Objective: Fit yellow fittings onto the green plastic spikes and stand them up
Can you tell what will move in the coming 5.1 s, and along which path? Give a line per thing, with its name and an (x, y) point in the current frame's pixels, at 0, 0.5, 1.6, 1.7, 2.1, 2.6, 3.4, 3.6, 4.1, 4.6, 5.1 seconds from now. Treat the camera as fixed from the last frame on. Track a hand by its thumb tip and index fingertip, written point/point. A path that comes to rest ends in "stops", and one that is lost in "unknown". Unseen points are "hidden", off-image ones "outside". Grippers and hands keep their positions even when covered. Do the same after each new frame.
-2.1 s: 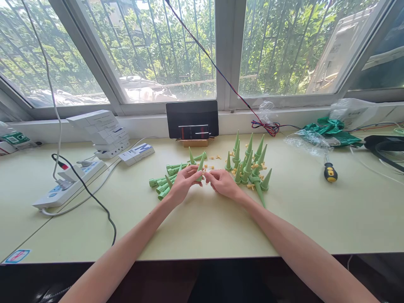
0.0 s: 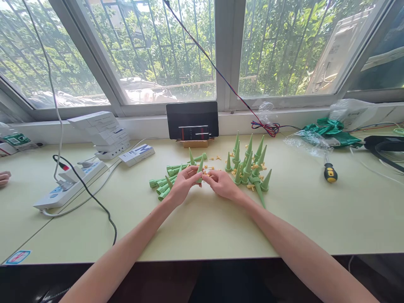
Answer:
right hand: (203, 176)/(208, 185) (204, 174)/(210, 189) (203, 176)/(210, 188) (203, 175)/(211, 189) (204, 173)/(213, 191) (203, 178)/(213, 185) (202, 176)/(213, 189) (203, 174)/(212, 189) (204, 173)/(212, 188) (203, 173)/(210, 189) (202, 175)/(210, 190)

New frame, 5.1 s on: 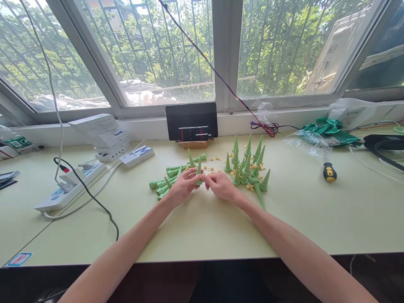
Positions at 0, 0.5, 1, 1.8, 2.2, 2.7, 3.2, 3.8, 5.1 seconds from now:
green plastic spike: (199, 169) (199, 169) (199, 170) (208, 180) (207, 186) (220, 173) hidden hidden hidden
left hand: (201, 175)/(201, 171) (202, 175)/(202, 172) (204, 175)/(204, 172) (207, 178)/(209, 177) (206, 177)/(208, 182) stops
right hand: (201, 175)/(210, 191) (202, 175)/(209, 189) (209, 168)/(211, 179) (209, 170)/(210, 175) (208, 173)/(209, 178) (222, 161)/(221, 162) (227, 165)/(226, 170) (228, 168)/(226, 168) (211, 179)/(211, 182)

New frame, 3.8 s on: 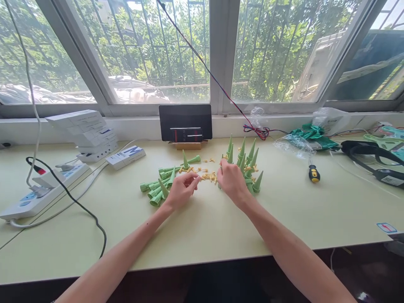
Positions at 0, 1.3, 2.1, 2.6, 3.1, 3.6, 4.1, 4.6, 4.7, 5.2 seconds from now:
green plastic spike: (193, 160) (193, 160) (191, 161) (191, 164) (192, 159) (193, 165) (187, 166) stops
left hand: (201, 179)/(202, 183) (202, 179)/(202, 183) (203, 189)/(203, 196) (203, 188)/(203, 194) (197, 184)/(198, 190) (194, 172)/(195, 170) (193, 171)/(194, 174) (188, 171)/(189, 172) (189, 171)/(190, 173) (192, 172)/(194, 174)
right hand: (222, 170)/(220, 170) (206, 181)/(205, 184) (200, 159)/(195, 159) (199, 165)/(197, 164) (201, 167)/(199, 166) (199, 168)/(194, 170) (193, 175)/(191, 173) (197, 174)/(192, 169) (199, 171)/(195, 168) (196, 164)/(205, 164)

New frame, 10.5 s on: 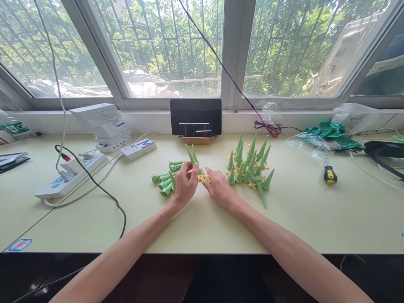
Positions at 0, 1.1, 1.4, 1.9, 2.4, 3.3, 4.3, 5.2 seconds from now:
green plastic spike: (192, 157) (197, 159) (196, 158) (196, 158) (197, 159) (201, 167) (199, 160) (202, 162)
left hand: (198, 165)/(196, 173) (203, 166)/(201, 172) (203, 166)/(201, 172) (203, 166)/(200, 173) (203, 166)/(201, 173) (204, 173)/(203, 179) (202, 167)/(202, 173) (200, 164)/(206, 170)
right hand: (203, 182)/(203, 169) (205, 182)/(202, 175) (208, 182)/(202, 176) (207, 180)/(203, 180) (207, 179)/(202, 178) (206, 176)/(204, 174) (212, 171)/(206, 169) (209, 170)/(206, 171)

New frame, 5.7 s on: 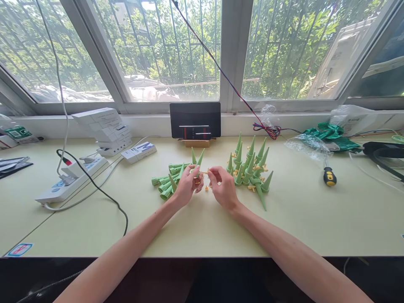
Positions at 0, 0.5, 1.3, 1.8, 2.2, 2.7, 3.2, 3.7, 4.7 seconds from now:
green plastic spike: (199, 162) (200, 166) (203, 166) (203, 167) stops
left hand: (201, 166)/(199, 171) (201, 166)/(203, 172) (202, 166)/(207, 172) (202, 168)/(204, 174) (202, 167)/(204, 174) (203, 168)/(205, 174) (205, 169)/(205, 174) (206, 170)/(208, 174) (207, 171)/(209, 177)

